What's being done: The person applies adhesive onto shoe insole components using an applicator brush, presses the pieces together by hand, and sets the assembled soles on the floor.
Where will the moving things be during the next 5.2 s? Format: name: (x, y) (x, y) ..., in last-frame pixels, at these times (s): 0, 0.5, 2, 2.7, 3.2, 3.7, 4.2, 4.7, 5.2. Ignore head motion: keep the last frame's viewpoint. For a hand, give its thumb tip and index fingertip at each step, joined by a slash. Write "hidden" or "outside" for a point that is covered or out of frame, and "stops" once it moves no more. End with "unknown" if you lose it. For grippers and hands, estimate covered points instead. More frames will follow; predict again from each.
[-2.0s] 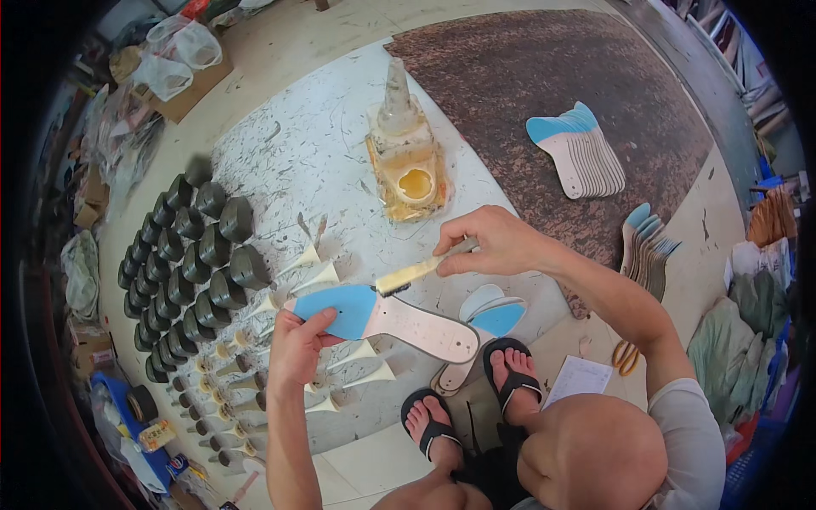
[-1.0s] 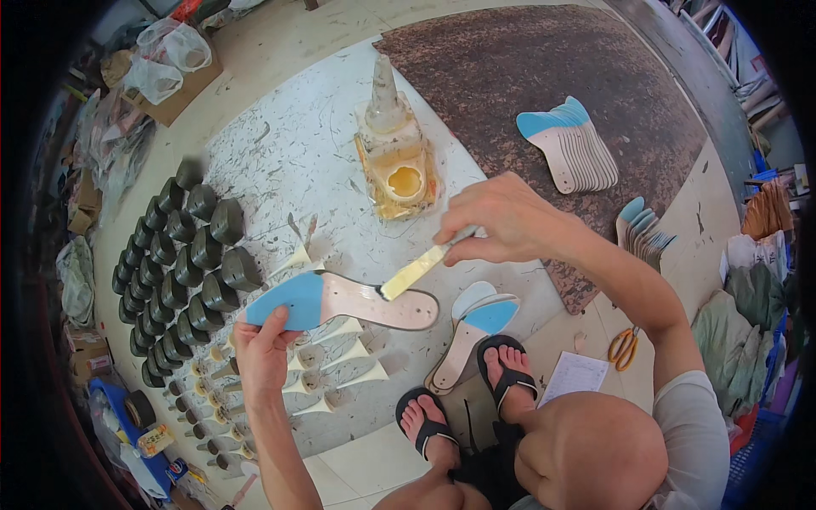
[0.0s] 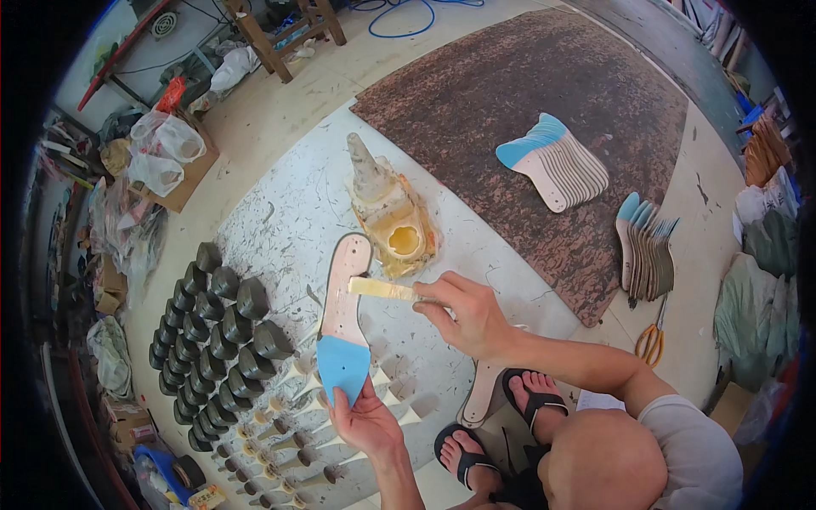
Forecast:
glue applicator brush: (393, 292) (392, 279) (384, 269) (373, 346) (427, 314) (402, 321) (421, 246) (423, 256) (389, 338)
pink insole with blue toe: (342, 321) (339, 320) (378, 336) (388, 381) (353, 364) (338, 323) (310, 326) (304, 361) (369, 375)
left hand: (333, 391)/(331, 367) (347, 389)/(326, 366) (376, 394)/(373, 367) (331, 392)/(319, 379) (306, 397)/(296, 380) (337, 392)/(316, 377) (284, 384)/(287, 371) (260, 404)/(245, 383) (296, 381)/(307, 366)
right hand: (424, 309)/(422, 294) (426, 295)/(423, 278) (423, 276)/(417, 260) (410, 331)/(400, 327) (469, 300)/(452, 285) (442, 321)/(437, 303) (439, 254)/(440, 250) (440, 260)/(446, 265) (418, 315)/(420, 316)

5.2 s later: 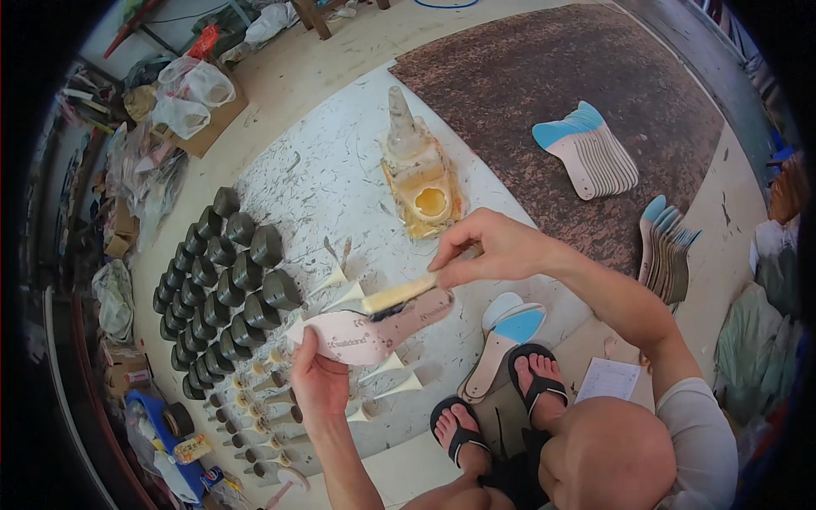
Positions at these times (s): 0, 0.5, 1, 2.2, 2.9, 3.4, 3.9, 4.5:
glue applicator brush: (407, 292) (409, 313) (442, 261) (393, 331) (401, 301) (384, 317) (459, 315) (446, 300)
pink insole with blue toe: (377, 331) (392, 354) (359, 333) (342, 294) (393, 358) (396, 378) (385, 375) (370, 364)
left hand: (301, 330)/(315, 316) (302, 340)/(317, 323) (282, 366)/(291, 343) (308, 361)/(312, 331) (309, 334)/(323, 325) (319, 340)/(330, 329) (303, 351)/(318, 338) (299, 368)/(306, 343)
right hand: (441, 271)/(441, 274) (445, 298)/(436, 280) (481, 262)/(478, 242) (430, 337)/(427, 322) (439, 289)/(431, 275) (425, 308)/(421, 295) (490, 293)/(475, 281) (480, 287)/(470, 276)

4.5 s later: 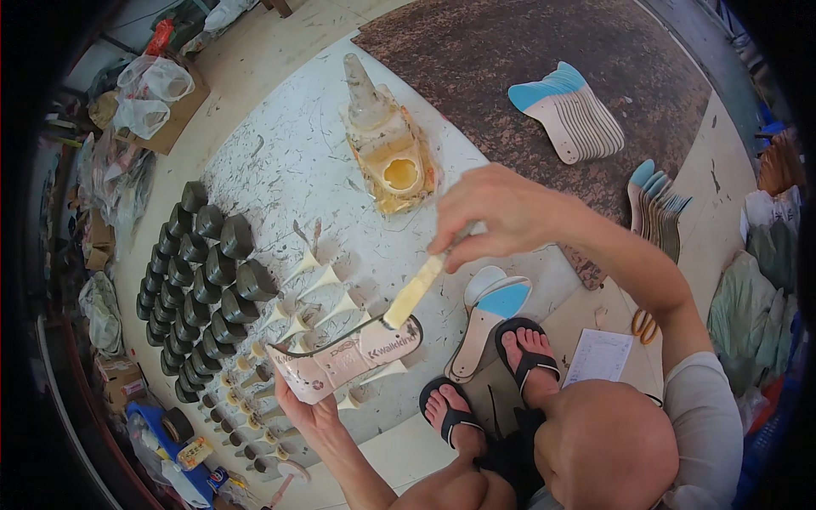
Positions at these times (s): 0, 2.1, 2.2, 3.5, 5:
glue applicator brush: (420, 284) (454, 195) (454, 195) (427, 183) (430, 168)
pink insole with blue toe: (344, 360) (217, 221) (219, 212) (243, 141) (243, 141)
pink insole with blue toe: (485, 323) (485, 323) (485, 323) (496, 313) (386, 273)
left hand: (279, 364)/(283, 338) (211, 269)/(205, 258) (210, 256)/(203, 246) (503, 307)/(496, 275) (332, 256)/(336, 252)
right hand: (457, 268)/(445, 256) (479, 199)/(472, 218) (479, 198)/(473, 216) (444, 191)/(451, 185) (444, 180)/(437, 197)

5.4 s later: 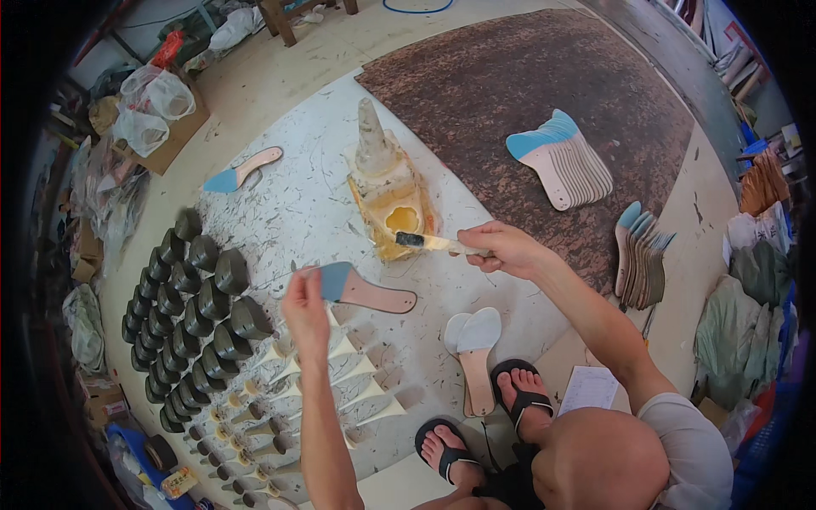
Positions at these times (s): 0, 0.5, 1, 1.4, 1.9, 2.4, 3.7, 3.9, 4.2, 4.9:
glue applicator brush: (435, 244) (419, 273) (370, 319) (388, 329) (393, 334) (400, 343) (414, 303) (403, 282) (390, 285) (385, 329)
pink insole with blue toe: (357, 289) (369, 303) (361, 383) (363, 388) (360, 392) (362, 395) (323, 361) (331, 336) (337, 331) (328, 331)
left hand: (313, 272)/(321, 274) (337, 290)/(339, 286) (303, 354)/(312, 341) (306, 358)/(311, 340) (306, 359)/(310, 340) (306, 358)/(309, 338) (273, 390)/(266, 373) (303, 391)/(296, 369) (330, 396)/(322, 368) (319, 391)/(320, 365)
right hand: (464, 229)/(459, 246) (449, 269)/(452, 271) (411, 317)/(406, 299) (428, 319)/(423, 303) (435, 322)/(427, 305) (439, 334)/(435, 316) (457, 309)/(456, 291) (437, 302)/(443, 286) (426, 300)/(428, 287) (421, 339)/(425, 328)

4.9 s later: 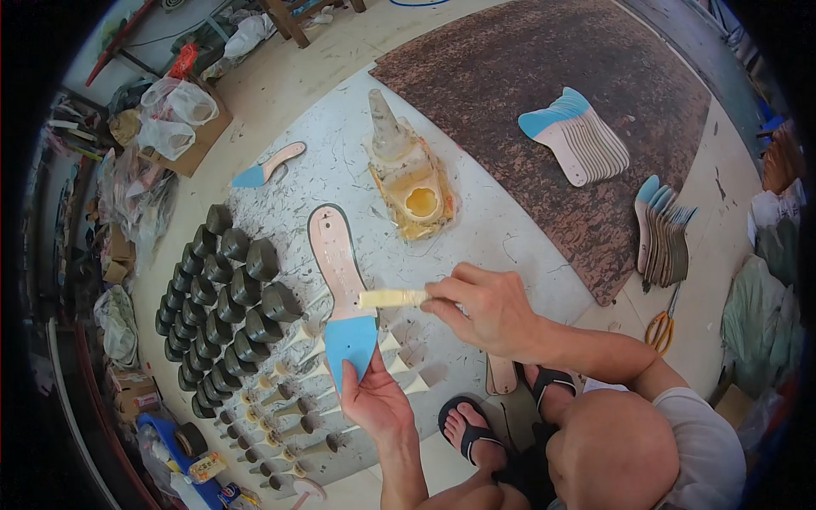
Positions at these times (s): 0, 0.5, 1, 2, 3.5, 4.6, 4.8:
glue applicator brush: (400, 298) (381, 232) (390, 237) (435, 205) (395, 331) (418, 283) (403, 265)
pink insole with blue toe: (348, 302) (375, 318) (375, 317) (302, 325) (402, 379) (321, 339) (329, 317)
left hand: (341, 362)/(342, 338) (368, 366)/(375, 344) (371, 366)/(366, 343) (300, 365)/(298, 361) (315, 364)/(328, 347) (278, 395)/(278, 369) (313, 390)/(310, 354)
right hand: (435, 307)/(439, 297) (423, 256)/(423, 243) (430, 240)/(437, 259) (453, 211)/(460, 210) (432, 316)/(423, 304) (453, 287)/(454, 274) (433, 287)/(436, 275)

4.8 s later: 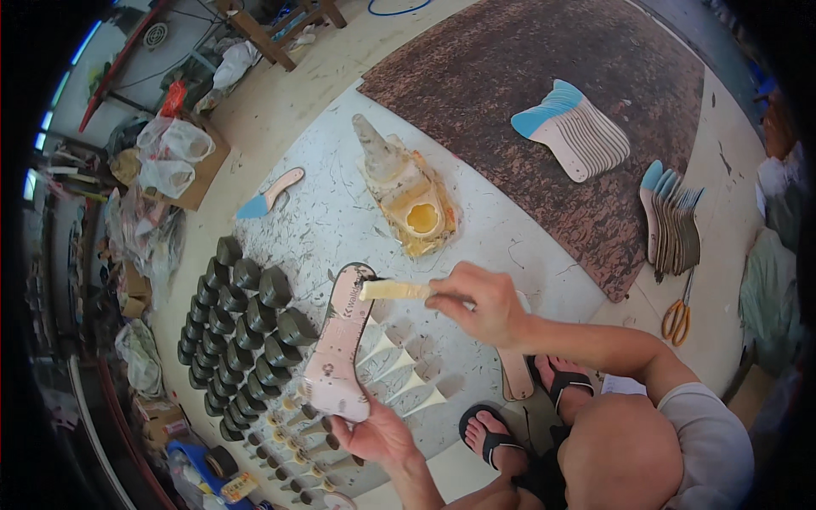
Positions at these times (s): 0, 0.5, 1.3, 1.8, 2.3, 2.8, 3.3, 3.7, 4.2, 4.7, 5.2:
glue applicator brush: (403, 291) (394, 293) (403, 284) (394, 289) (375, 374) (377, 313) (376, 394) (381, 319) (424, 350) (384, 379) (436, 344)
pink insole with blue toe: (338, 344) (335, 342) (300, 352) (305, 343) (315, 337) (328, 342) (318, 333) (324, 347) (371, 427) (387, 419) (346, 395)
left hand: (329, 414)/(323, 381) (339, 406)/(334, 376) (299, 426)/(290, 398) (307, 420)/(298, 389) (317, 412)/(311, 385) (322, 414)/(316, 384) (314, 416)/(311, 387) (315, 419)/(310, 391) (295, 408)/(302, 395) (312, 399)/(322, 393) (288, 420)/(290, 399)
right hand: (434, 309)/(436, 297) (425, 315)/(425, 308) (438, 299)/(441, 286) (424, 312)/(427, 297) (416, 369)/(410, 357) (413, 323)/(415, 321) (416, 386)/(408, 369) (416, 324)/(416, 321) (450, 325)/(448, 320) (415, 358)/(407, 349) (468, 325)/(460, 316)

